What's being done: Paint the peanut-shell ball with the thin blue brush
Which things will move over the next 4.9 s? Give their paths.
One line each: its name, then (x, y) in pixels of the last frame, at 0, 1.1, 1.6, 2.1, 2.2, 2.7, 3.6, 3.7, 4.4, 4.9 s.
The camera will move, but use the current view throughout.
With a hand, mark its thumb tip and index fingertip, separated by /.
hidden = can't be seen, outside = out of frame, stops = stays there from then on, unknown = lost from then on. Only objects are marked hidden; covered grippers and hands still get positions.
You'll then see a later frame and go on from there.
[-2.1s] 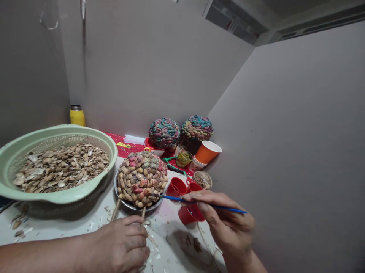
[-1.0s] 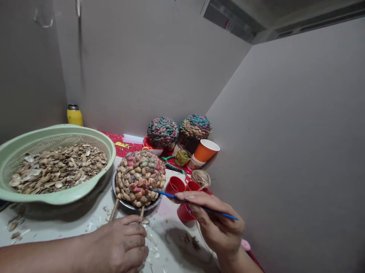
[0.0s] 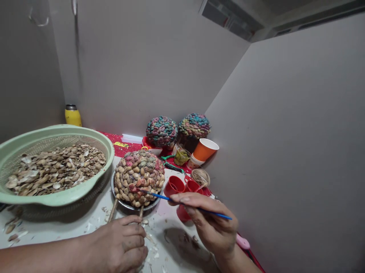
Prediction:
thin blue paintbrush: (188, 205) (203, 205) (214, 215) (238, 231) (245, 226) (237, 216) (214, 200) (216, 202) (215, 209) (203, 214)
left hand: (143, 262)/(145, 264) (144, 254)/(146, 255) (147, 258)/(151, 256) (143, 261)/(153, 260) (142, 259)/(152, 260) (146, 261)/(154, 260) (145, 264)/(154, 263) (145, 264)/(155, 263) (136, 259)/(150, 260) (141, 260)/(152, 258)
right hand: (184, 202)/(183, 199) (197, 202)/(195, 200) (201, 210)/(201, 207) (222, 225)/(225, 225) (225, 216)/(228, 218) (236, 220)/(236, 218) (205, 200)/(211, 202) (206, 201)/(213, 202) (206, 209)/(213, 210) (199, 214)/(204, 215)

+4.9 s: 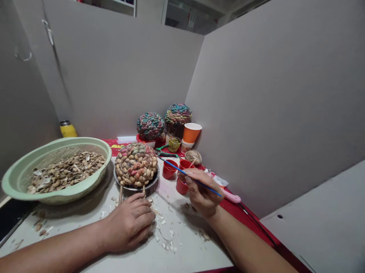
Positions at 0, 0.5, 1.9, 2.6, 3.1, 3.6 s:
thin blue paintbrush: (187, 175) (192, 174) (200, 182) (197, 179) (191, 184) (193, 182)
left hand: (150, 226)/(158, 222) (131, 192)/(136, 188) (144, 208)/(153, 199) (148, 196)/(143, 202) (138, 182)/(145, 201) (137, 180)/(146, 198)
right hand: (185, 178)/(186, 174) (187, 176)/(189, 173) (192, 184)/(199, 180) (191, 182)/(196, 178) (186, 186)/(189, 183) (189, 185)/(190, 181)

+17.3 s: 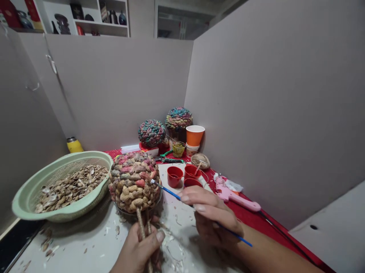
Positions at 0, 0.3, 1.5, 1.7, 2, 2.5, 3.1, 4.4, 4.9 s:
thin blue paintbrush: (198, 212) (185, 224) (195, 220) (187, 219) (191, 207) (186, 206) (210, 154) hidden (208, 151)
right hand: (195, 219)/(198, 210) (193, 241)/(181, 232) (192, 223)/(188, 218) (186, 222)/(179, 218) (190, 209)/(185, 206) (188, 211)/(180, 208) (208, 146)/(208, 155) unknown

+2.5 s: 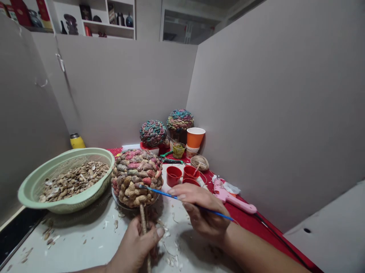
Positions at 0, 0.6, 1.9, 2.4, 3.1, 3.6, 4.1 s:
thin blue paintbrush: (184, 200) (209, 155) hidden (208, 152) (185, 192) (191, 192) (182, 203)
left hand: (161, 226)/(155, 227) (166, 224)/(153, 238) (164, 224)/(152, 237) (163, 224)/(156, 233) (163, 226)/(160, 222) (162, 225)/(155, 235) (164, 226)/(159, 224)
right hand: (185, 205)/(178, 202) (207, 147)/(207, 156) unknown

